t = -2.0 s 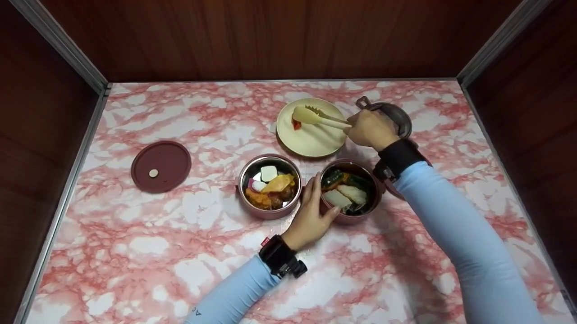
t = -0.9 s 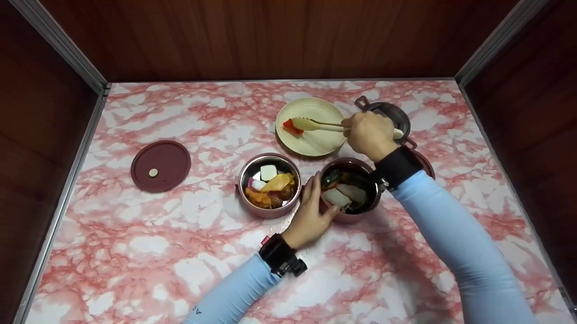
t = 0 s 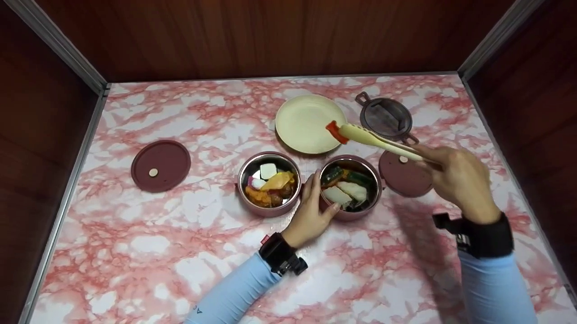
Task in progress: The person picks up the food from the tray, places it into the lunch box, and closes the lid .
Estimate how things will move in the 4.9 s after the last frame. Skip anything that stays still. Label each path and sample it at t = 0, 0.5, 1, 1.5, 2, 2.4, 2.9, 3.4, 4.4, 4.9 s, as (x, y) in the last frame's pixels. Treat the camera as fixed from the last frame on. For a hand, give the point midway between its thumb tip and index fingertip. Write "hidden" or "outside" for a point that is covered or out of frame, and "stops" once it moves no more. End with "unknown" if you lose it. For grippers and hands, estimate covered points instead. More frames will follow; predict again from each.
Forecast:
pale yellow tongs: (397, 148) (409, 184) (402, 188) (400, 188) (395, 188) (401, 186) (421, 179) (416, 157) (336, 123) (333, 123)
red pepper piece: (336, 132) (337, 171) (334, 182) (331, 183) (329, 182) (334, 182) stops
right hand: (417, 152) (425, 181) (419, 182) (419, 181) (418, 182) (417, 181) (438, 177) (428, 157) (350, 122) (346, 123)

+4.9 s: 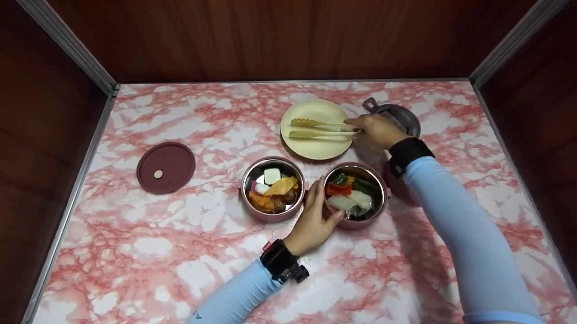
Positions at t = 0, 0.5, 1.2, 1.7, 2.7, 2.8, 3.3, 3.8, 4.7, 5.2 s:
round maroon lid with white button: (398, 184) (398, 184) (398, 184) (398, 184) (442, 179) (450, 176) (428, 195) (384, 203) (377, 204) (377, 205)
right hand: (352, 129) (354, 124) (425, 125) (450, 172) (459, 170) (461, 166) (427, 160) (392, 169) (385, 176) (382, 179)

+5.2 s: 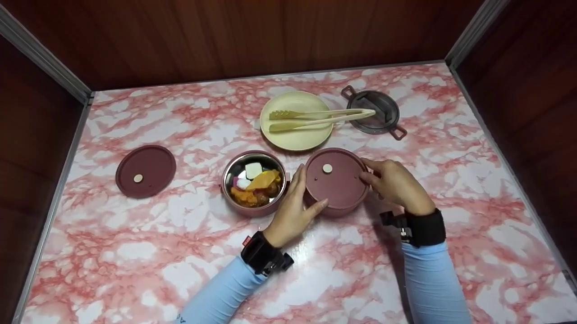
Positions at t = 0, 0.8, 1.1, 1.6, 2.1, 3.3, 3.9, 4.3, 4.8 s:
left hand: (320, 180) (318, 175) (320, 176) (320, 174) (319, 189) (329, 171) (330, 175) (329, 174) (323, 175)
right hand: (362, 164) (367, 165) (357, 173) (356, 176) (354, 175) (360, 158) (355, 157) (357, 156) (363, 173)

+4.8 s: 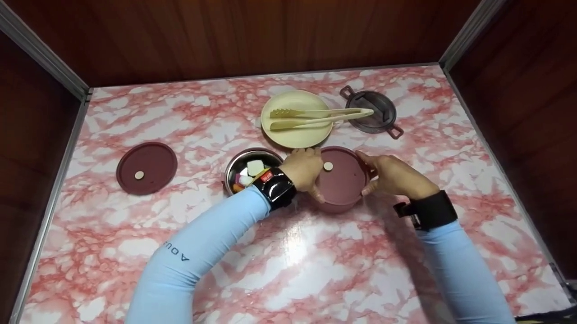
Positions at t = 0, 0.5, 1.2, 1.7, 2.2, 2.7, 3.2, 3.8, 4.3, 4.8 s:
round maroon lid with white button: (340, 176) (339, 174) (330, 178) (326, 174) (326, 177) (318, 170) stops
round maroon lid with white button: (147, 167) (147, 167) (147, 167) (147, 167) (147, 167) (147, 167) (147, 167) (149, 167) (172, 149) (241, 152)
left hand: (325, 171) (325, 170) (324, 170) (325, 170) (324, 171) (232, 130) (120, 157) (130, 170) (151, 150) (213, 142)
right hand: (363, 170) (363, 170) (349, 171) (349, 173) (348, 172) (363, 158) (363, 156) (363, 156) (365, 145) (326, 146)

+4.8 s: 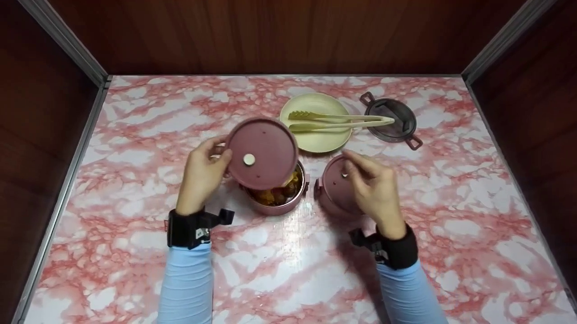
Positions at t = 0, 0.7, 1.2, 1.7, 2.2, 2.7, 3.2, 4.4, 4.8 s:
round maroon lid with white button: (261, 153) (278, 176) (273, 173) (273, 178) stops
left hand: (234, 141) (258, 152) (251, 158) (253, 163) (253, 164) (253, 163) (252, 155) (262, 172) (265, 170)
right hand: (350, 154) (316, 162) (305, 176) (303, 181) (302, 181) (302, 181) (305, 166) (294, 169) (294, 169)

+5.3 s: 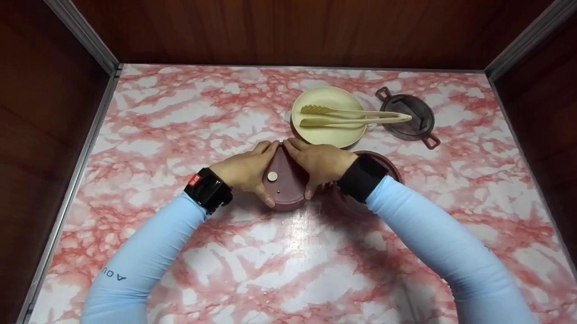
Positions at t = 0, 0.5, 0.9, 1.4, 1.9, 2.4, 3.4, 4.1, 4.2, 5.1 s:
round maroon lid with white button: (283, 175) (283, 174) (282, 174) (282, 174) (285, 174) (283, 173) (277, 177) (305, 148) (322, 145) (380, 171)
maroon lunch box bowl with yellow and white food: (283, 184) (283, 184) (283, 184) (283, 184) (283, 184) (283, 184) (277, 187) (305, 162) (323, 160) (379, 181)
left hand: (282, 168) (283, 168) (279, 169) (278, 169) (278, 166) (272, 161) (258, 168) (276, 140) (291, 137) (356, 157)
right hand: (298, 167) (301, 168) (295, 172) (295, 171) (310, 163) (310, 160) (310, 158) (348, 135) (367, 131) (421, 159)

